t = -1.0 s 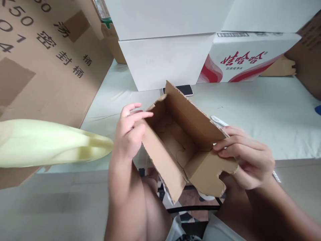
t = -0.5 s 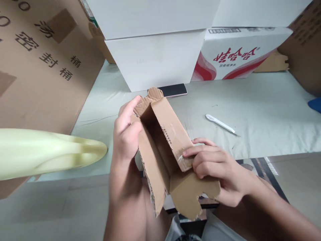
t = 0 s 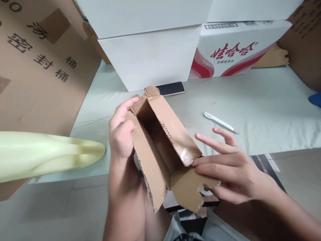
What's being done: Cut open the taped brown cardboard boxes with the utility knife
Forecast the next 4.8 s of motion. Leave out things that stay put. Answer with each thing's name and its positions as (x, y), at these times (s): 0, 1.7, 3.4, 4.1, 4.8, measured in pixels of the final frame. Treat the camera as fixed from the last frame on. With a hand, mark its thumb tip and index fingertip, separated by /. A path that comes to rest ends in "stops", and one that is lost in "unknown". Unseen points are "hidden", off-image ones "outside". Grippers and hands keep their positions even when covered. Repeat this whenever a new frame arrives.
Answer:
small brown cardboard box with clear tape: (168, 151) (187, 116) (207, 127) (202, 126) (199, 124)
white utility knife: (220, 123) hidden (293, 155) (265, 152) (233, 160)
left hand: (134, 124)/(137, 101) (154, 112)/(168, 122) (201, 134)/(203, 123) (198, 133)/(202, 123) (197, 133)/(201, 123)
right hand: (210, 178)/(199, 176) (238, 154)/(230, 115) (304, 148)/(238, 137) (217, 128)/(214, 128) (210, 138)/(205, 131)

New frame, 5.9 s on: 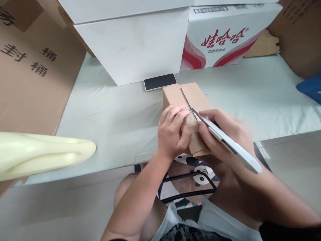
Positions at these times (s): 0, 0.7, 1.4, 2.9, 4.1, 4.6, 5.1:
small brown cardboard box with clear tape: (189, 116) (188, 116) (188, 116) (195, 119) hidden (175, 104) (181, 102)
white utility knife: (228, 143) (222, 148) (229, 160) (296, 115) (208, 119) (203, 127) (203, 127)
right hand: (199, 123)/(196, 118) (200, 126)/(197, 123) (206, 131)/(204, 133) (275, 121)/(273, 113) (212, 115)/(204, 109) (203, 117)/(197, 111) (210, 112)/(208, 107)

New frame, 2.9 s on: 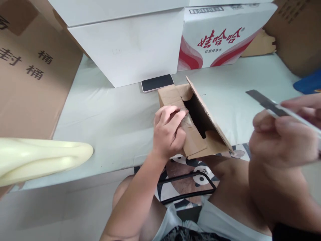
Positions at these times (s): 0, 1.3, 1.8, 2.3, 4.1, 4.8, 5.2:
small brown cardboard box with clear tape: (192, 120) hidden (173, 105) (178, 104) (178, 124) (178, 137) (182, 134)
white utility knife: (291, 116) (206, 120) (202, 119) stops
right hand: (271, 123)/(269, 115) (210, 116)/(202, 109) (200, 117)/(195, 112) (207, 113)/(206, 108) (229, 110)/(214, 100) (210, 112)/(214, 119) unknown

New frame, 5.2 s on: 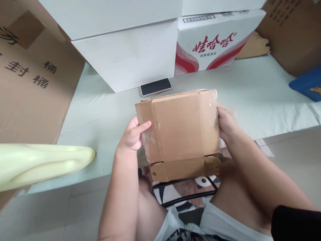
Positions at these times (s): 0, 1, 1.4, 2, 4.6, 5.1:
small brown cardboard box with clear tape: (180, 135) hidden (282, 41) (244, 46) hidden hidden
brown cardboard box with torn seam and black print: hidden (59, 72) (59, 72) (59, 72) (160, 118) (167, 116)
left hand: (150, 122)/(150, 116) (127, 114)/(131, 113) (134, 113)/(139, 113) (122, 117)/(124, 116) (124, 118)/(126, 122) (145, 116)/(133, 98)

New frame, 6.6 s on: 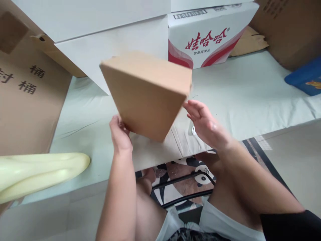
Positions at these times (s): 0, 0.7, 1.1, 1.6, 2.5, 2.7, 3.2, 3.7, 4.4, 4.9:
brown cardboard box with torn seam and black print: (148, 95) (170, 111) stops
white utility knife: (194, 129) (194, 129) (194, 129) (195, 113) (243, 145) (233, 149) (236, 147) (226, 151) (229, 138) (237, 128)
left hand: (117, 113)/(137, 115) (149, 119)/(147, 113) (165, 133)/(171, 123) (165, 132)/(170, 123) (180, 142)/(171, 116) (181, 141)/(173, 118) (182, 141)/(175, 121) (183, 141)/(174, 122) (182, 141)/(175, 124) (182, 142)/(174, 125)
right hand: (203, 122)/(184, 103) (185, 127)/(187, 127) (194, 112)/(192, 113) (193, 117)/(189, 111) (208, 127)/(207, 127) (191, 132)/(190, 132) (189, 127)/(192, 129) (182, 132)/(189, 130) (186, 128)/(188, 128) (191, 129)/(192, 132)

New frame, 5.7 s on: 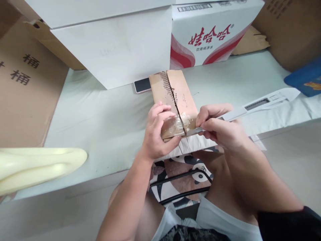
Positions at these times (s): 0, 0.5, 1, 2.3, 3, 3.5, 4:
brown cardboard box with torn seam and black print: (174, 106) (158, 104) (165, 126) (175, 141) (173, 141) (152, 110) (157, 115)
white utility knife: (246, 110) (246, 106) (215, 113) hidden (225, 120) stops
left hand: (182, 136)/(175, 117) (134, 116)/(132, 103) (124, 108)/(134, 106) (124, 110)/(135, 114) unknown
right hand: (200, 126)/(201, 131) (221, 105)/(226, 96) (215, 101)/(213, 101) (213, 101)/(199, 109) (206, 100)/(198, 106) (203, 103)/(198, 101) (187, 118)/(190, 102)

